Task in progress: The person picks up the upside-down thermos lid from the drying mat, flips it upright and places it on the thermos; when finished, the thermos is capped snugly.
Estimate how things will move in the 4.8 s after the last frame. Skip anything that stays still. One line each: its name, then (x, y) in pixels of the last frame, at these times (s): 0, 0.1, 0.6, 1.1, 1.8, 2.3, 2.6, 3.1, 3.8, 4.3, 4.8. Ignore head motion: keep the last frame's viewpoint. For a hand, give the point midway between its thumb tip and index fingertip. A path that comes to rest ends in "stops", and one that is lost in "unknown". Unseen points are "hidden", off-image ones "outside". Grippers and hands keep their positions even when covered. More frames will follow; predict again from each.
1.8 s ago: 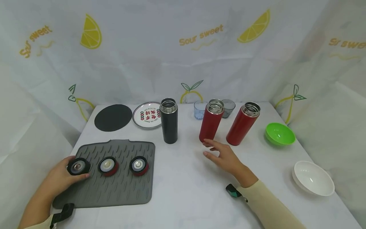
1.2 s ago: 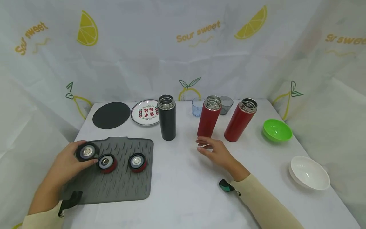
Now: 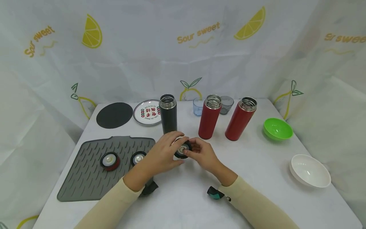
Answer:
black thermos lid: (183, 149) (183, 148) (180, 150) (160, 112) (166, 96) stops
left hand: (190, 151) (189, 148) (184, 146) (165, 111) (171, 94) (173, 94) (171, 94) (172, 96) (168, 95) (169, 97) (171, 96)
right hand: (189, 148) (189, 148) (187, 150) (181, 126) (173, 115) stops

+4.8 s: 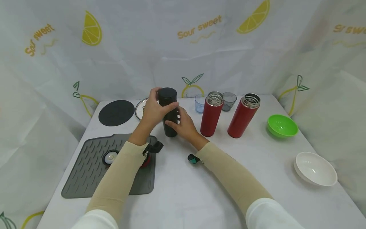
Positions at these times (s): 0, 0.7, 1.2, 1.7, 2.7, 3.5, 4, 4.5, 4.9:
left hand: (172, 94) (172, 93) (153, 90) (172, 89) (162, 93) (176, 95) (159, 108) (125, 141) (116, 159)
right hand: (174, 113) (174, 113) (174, 113) (173, 113) (173, 113) (173, 113) (177, 117) (185, 122) (189, 126)

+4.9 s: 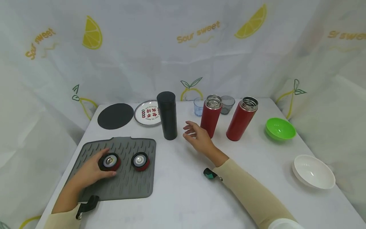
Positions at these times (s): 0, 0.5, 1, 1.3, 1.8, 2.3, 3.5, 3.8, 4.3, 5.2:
red thermos lid with steel top: (110, 162) (113, 153) (151, 138) (172, 137) (188, 143) (191, 139) (201, 105) (205, 95) (207, 98) (208, 97)
red thermos body: (210, 116) (210, 116) (210, 116) (210, 116) (210, 116) (210, 116) (210, 118) (205, 119) stops
left hand: (116, 161) (118, 153) (157, 139) (178, 138) (194, 142) (191, 133) (206, 104) (210, 93) (212, 96) (212, 96)
right hand: (188, 129) (194, 130) (193, 136) (191, 137) (192, 139) (196, 137) (214, 120) (209, 119) (205, 119) (205, 119)

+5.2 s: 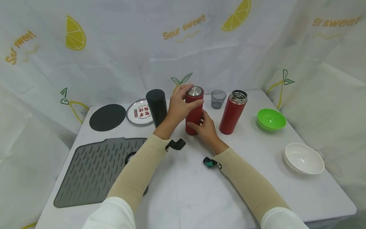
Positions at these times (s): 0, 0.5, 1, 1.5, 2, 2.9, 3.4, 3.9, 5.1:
left hand: (202, 92) (193, 93) (199, 89) (200, 89) (196, 92) (201, 89) (197, 93) (202, 88) (197, 90)

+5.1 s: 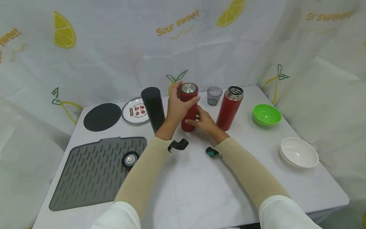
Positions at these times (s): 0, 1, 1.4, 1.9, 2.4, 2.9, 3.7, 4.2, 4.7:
red thermos lid with steel top: (130, 160) (130, 160) (130, 160) (131, 160) (157, 143) (186, 140) (188, 138) (196, 120) (223, 98)
left hand: (194, 88) (188, 111) (152, 139) (139, 156) (164, 143) (192, 138) (192, 134) (202, 115) (229, 93)
right hand: (192, 112) (193, 112) (200, 114) (194, 123) (187, 134) (187, 133) (191, 135) (235, 113) (229, 107)

